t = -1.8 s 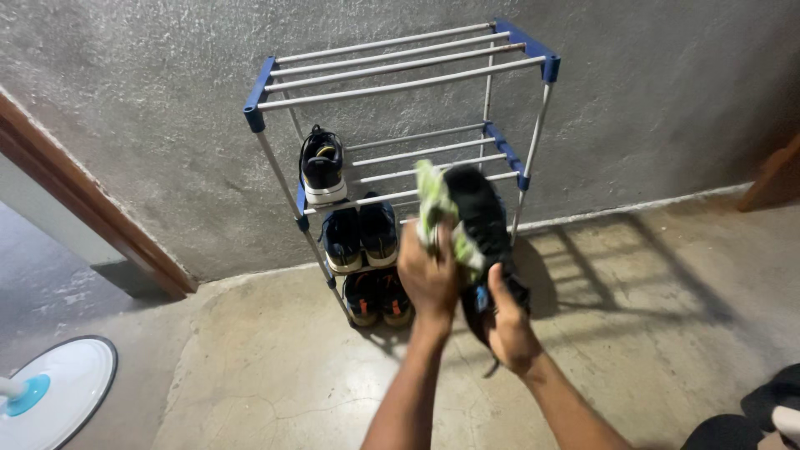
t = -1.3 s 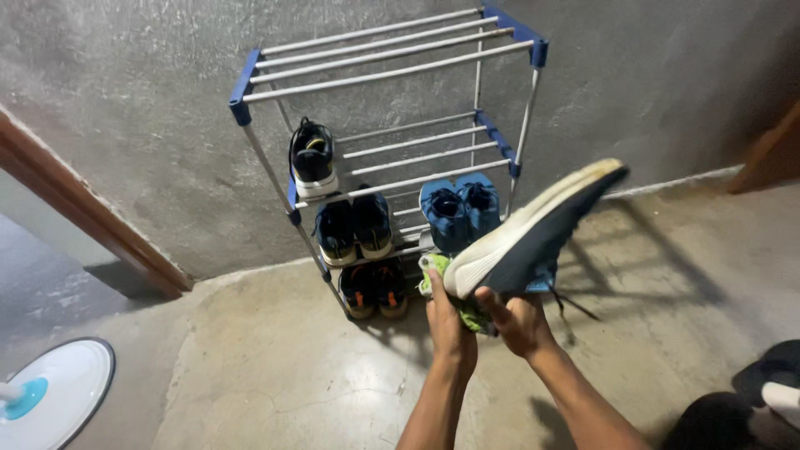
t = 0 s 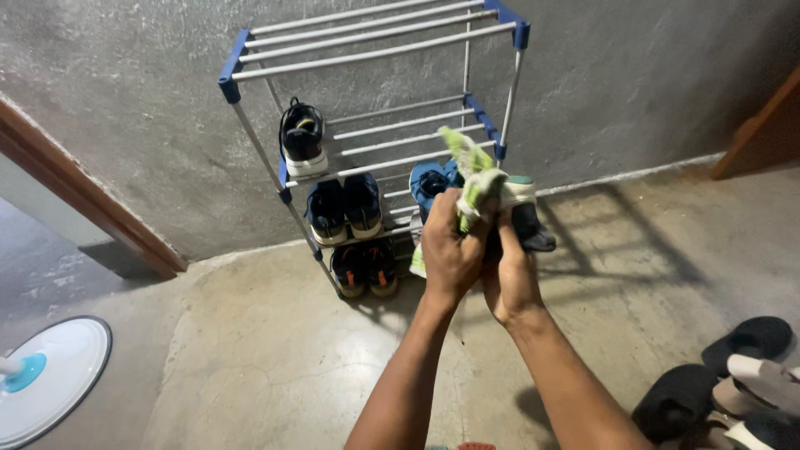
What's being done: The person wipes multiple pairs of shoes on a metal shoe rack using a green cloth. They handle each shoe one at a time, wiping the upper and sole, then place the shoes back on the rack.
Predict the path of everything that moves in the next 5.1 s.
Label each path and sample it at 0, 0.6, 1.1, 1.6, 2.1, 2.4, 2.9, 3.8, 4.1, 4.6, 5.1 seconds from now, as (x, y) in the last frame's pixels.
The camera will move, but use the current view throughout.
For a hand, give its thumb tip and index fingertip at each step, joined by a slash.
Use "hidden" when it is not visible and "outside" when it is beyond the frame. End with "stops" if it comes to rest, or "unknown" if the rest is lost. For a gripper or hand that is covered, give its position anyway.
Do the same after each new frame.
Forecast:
green and white cloth: (472, 185) (471, 189) (398, 175) (404, 170) (457, 183) (494, 230) (451, 188) (414, 175) (452, 290) (397, 262) (418, 299)
black sneaker with blue accents and cream sole: (519, 217) (520, 222) (497, 223) (469, 225) (472, 239) (453, 202) (521, 243) (461, 239) (507, 212) (478, 190) (456, 236)
left hand: (480, 206)/(472, 206) (476, 218)/(463, 196) (416, 204)/(398, 188) (416, 182)/(395, 164) (442, 198)/(436, 181) (480, 257)/(483, 209) (485, 213)/(474, 187) (433, 193)/(406, 174) (460, 279)/(466, 294) (428, 247)/(441, 249) (425, 298)/(420, 283)
right hand: (503, 215)/(482, 199) (493, 213)/(480, 198) (518, 212)/(482, 206) (510, 221)/(467, 218) (509, 225)/(472, 215) (527, 220)/(480, 211) (535, 232)/(489, 210) (493, 250)/(463, 239) (552, 233)/(513, 210) (464, 240)/(459, 223) (447, 226)/(440, 226)

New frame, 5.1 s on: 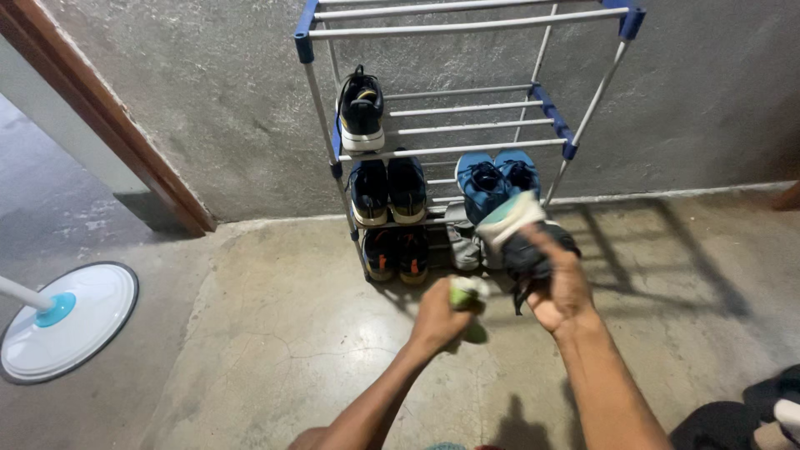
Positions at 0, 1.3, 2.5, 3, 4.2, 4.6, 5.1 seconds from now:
green and white cloth: (466, 300) (391, 251) (413, 252) (465, 250) (699, 365) (687, 379) (496, 263)
black sneaker with blue accents and cream sole: (525, 240) (391, 121) (395, 108) (404, 119) stops
gray sneaker with yellow accents and white sole: hidden hidden hidden hidden outside (775, 449) (540, 262)
left hand: (476, 299)/(470, 284) (403, 255)/(392, 246) (416, 283)/(410, 247) (473, 290)/(481, 254) (706, 397)/(712, 362) (686, 367)/(687, 373) (523, 270)/(514, 259)
right hand: (523, 229)/(507, 227) (403, 128)/(392, 113) (363, 115)/(376, 100) (482, 239)/(482, 212) outside outside (550, 368)/(552, 318)

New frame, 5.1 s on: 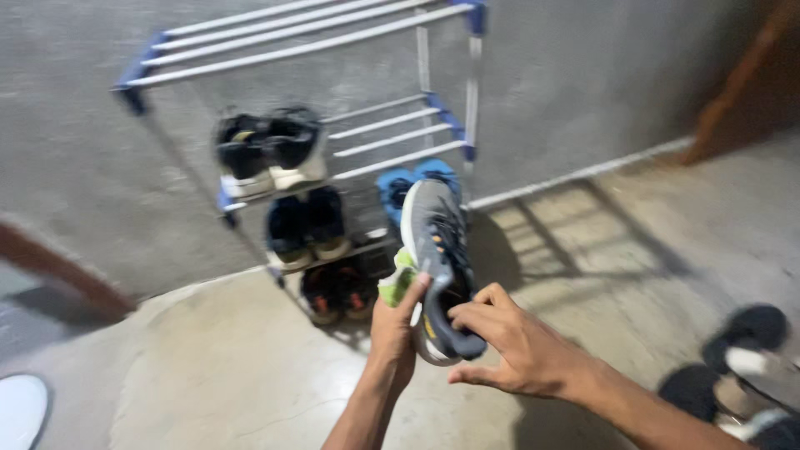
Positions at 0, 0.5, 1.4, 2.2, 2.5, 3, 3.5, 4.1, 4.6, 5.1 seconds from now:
green and white cloth: (399, 279) (341, 268) (403, 276) (396, 185) (397, 197) (433, 230) (426, 251) (420, 272) (426, 282) (352, 249)
gray sneaker with yellow accents and white sole: (438, 269) (398, 246) (384, 228) (423, 239) (398, 242) (410, 204) (388, 214) (386, 251) (386, 232) (372, 235)
left hand: (423, 281)/(420, 270) (376, 300)/(356, 261) (401, 299)/(385, 254) (390, 199)/(392, 175) (408, 202)/(406, 197) (441, 252)/(430, 206) (410, 262)/(410, 232) (415, 283)/(414, 257) (409, 287)/(413, 260) (378, 246)/(341, 228)
right hand: (457, 383)/(458, 327) (400, 312)/(400, 286) (425, 309)/(414, 301) (436, 299)/(422, 285) (433, 307)/(423, 299) (442, 284)/(437, 266) (426, 295)/(419, 281) (432, 303)/(439, 295) (454, 236)/(416, 243) (411, 256)/(371, 256)

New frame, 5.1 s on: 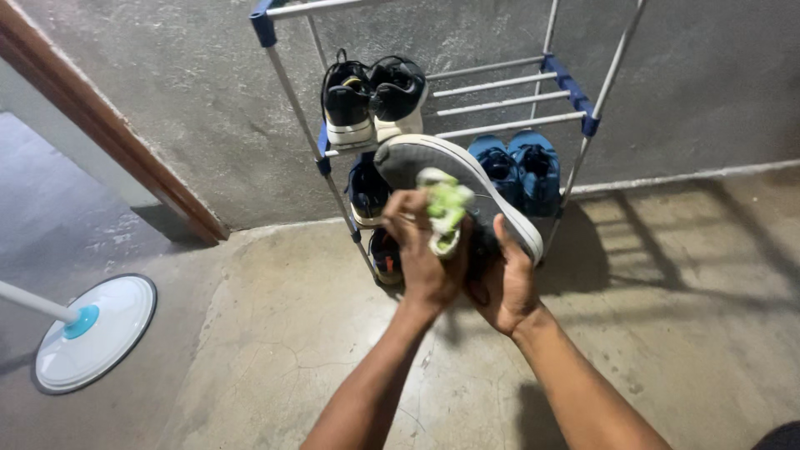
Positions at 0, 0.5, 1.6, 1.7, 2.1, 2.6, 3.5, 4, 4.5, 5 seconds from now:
green and white cloth: (444, 210) (421, 183) (679, 227) (608, 181) (663, 209) (514, 169) (518, 168) (569, 60) (580, 51) outside
gray sneaker with yellow accents and white sole: (465, 198) (504, 253) (599, 237) (611, 241) (607, 238) (602, 235) (608, 242) (615, 143) (625, 102) (634, 24)
left hand: (472, 212)/(436, 185) (420, 201)/(408, 165) (658, 255)/(687, 228) (600, 218)/(595, 183) (647, 269)/(663, 219) (519, 195)/(500, 165) (533, 194)/(515, 167) (573, 125)/(566, 75) (587, 52)/(569, 7) outside
right hand: (506, 228)/(461, 222) (470, 267)/(464, 254) (566, 263)/(561, 238) (566, 264)/(547, 250) (592, 240)/(570, 226) (572, 254)/(577, 285) (564, 266)/(553, 246) (576, 163)/(553, 157) (613, 108)/(562, 111) (717, 1)/(588, 43)

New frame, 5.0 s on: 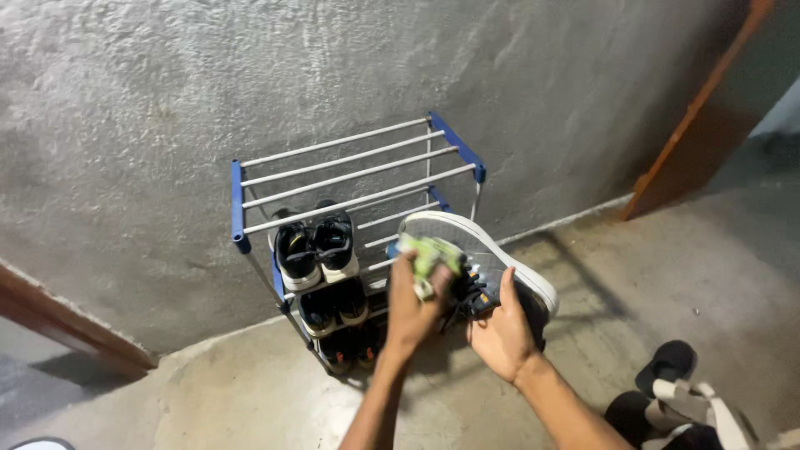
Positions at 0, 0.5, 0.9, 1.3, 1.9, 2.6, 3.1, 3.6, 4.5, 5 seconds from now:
green and white cloth: (430, 260) (452, 289) (466, 289) (494, 325) (433, 321) (385, 330) (397, 318) (390, 277) (439, 348) (395, 312)
gray sneaker with yellow accents and white sole: (481, 269) (476, 269) (516, 291) (537, 293) (454, 293) (415, 290) (437, 303) (452, 313) (499, 259) (469, 303)
left hand: (444, 270)/(416, 251) (459, 296)/(446, 284) (467, 280)/(466, 277) (502, 322)/(498, 316) (425, 305)/(428, 302) (385, 318)/(383, 317) (406, 323)/(397, 315) (404, 280)/(386, 275) (423, 334)/(443, 318) (399, 319)/(395, 306)
right hand: (509, 267)/(464, 272) (513, 311)/(508, 314) (523, 329)/(521, 328) (560, 330)/(556, 338) (488, 334)/(473, 330) (433, 343)/(416, 318) (439, 358)/(436, 343) (468, 340)/(458, 337) (527, 285)/(502, 278) (428, 336)/(425, 316)

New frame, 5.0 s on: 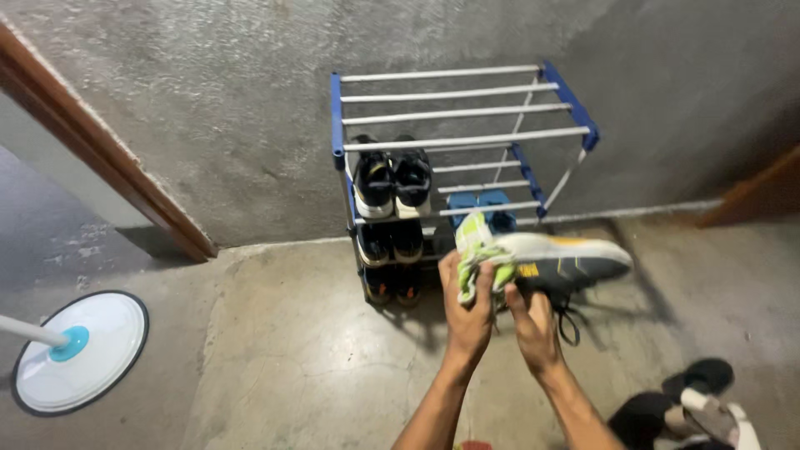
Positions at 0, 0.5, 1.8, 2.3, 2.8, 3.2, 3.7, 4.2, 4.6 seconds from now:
green and white cloth: (480, 256) (480, 264) (545, 248) (620, 276) (600, 268) (623, 258) (618, 297) (575, 250) (570, 321)
gray sneaker with yellow accents and white sole: (556, 265) (533, 273) (616, 277) (647, 270) (613, 290) (634, 285) (652, 245) (610, 240) (696, 253)
left hand: (485, 264)/(479, 250) (483, 256)/(487, 249) (558, 258)/(543, 245) (631, 296)/(613, 286) (628, 288)/(601, 248) (624, 298)/(619, 259) (639, 310)/(622, 294) (592, 256)/(582, 251) (560, 298)/(576, 286)
right hand: (508, 287)/(500, 268) (520, 292)/(524, 267) (602, 299)/(598, 267) (631, 315)/(666, 259) (567, 320)/(579, 302) (611, 314)/(611, 296) (686, 284)/(649, 263) (662, 280)/(613, 261) (742, 293)/(712, 258)

